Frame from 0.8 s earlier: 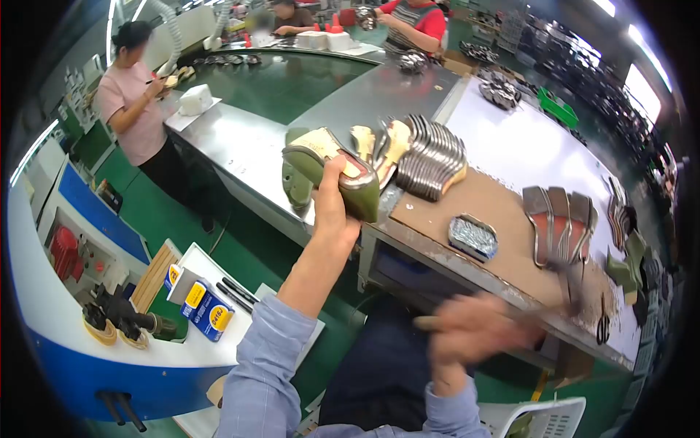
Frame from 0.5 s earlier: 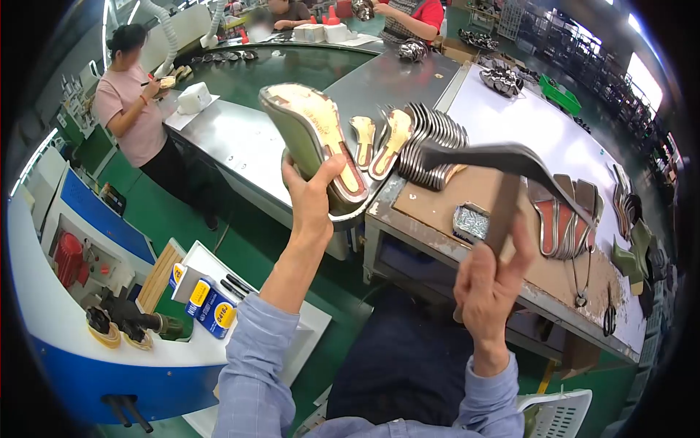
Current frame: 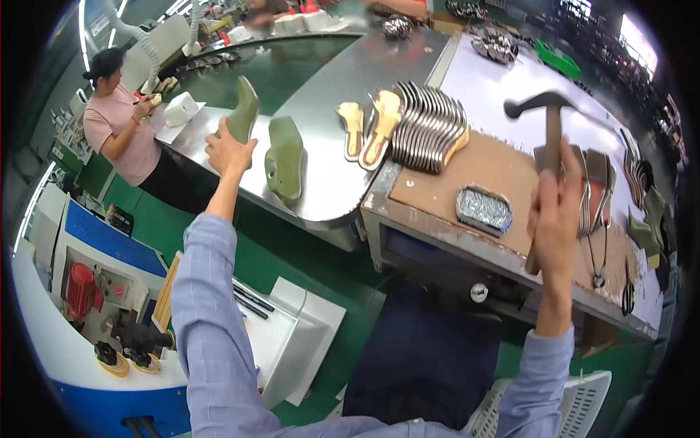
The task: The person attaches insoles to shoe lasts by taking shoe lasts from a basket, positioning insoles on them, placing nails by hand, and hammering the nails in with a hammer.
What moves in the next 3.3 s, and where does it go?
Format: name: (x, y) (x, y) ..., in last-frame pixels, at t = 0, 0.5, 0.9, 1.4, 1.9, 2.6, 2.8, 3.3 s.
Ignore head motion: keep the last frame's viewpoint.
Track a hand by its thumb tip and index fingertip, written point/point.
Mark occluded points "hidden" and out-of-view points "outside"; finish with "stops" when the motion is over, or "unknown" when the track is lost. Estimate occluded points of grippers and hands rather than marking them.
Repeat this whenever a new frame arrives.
hammer with wooden handle: (552, 134) (498, 258) (501, 288) (510, 272) (491, 291) (535, 264) (571, 288) (630, 282)
green shoe last with insole: (241, 115) (262, 143) stops
green shoe last with insole: (284, 159) (284, 159) (286, 153) (386, 197) (386, 195) (366, 183) (320, 146) (300, 148)
left hand: (253, 142)/(226, 118) (296, 140)/(273, 134) (297, 141)/(275, 133) (363, 165)/(394, 164) (368, 166)/(381, 160) (349, 154)/(365, 151) (336, 152)/(298, 125) (401, 129)/(390, 111)
right hand: (549, 180)/(559, 147) (491, 293)/(503, 262) (492, 318)/(507, 289) (481, 320)/(516, 283) (462, 310)/(466, 296) (508, 303)/(538, 278) (548, 319)/(572, 301) (623, 302)/(631, 292)

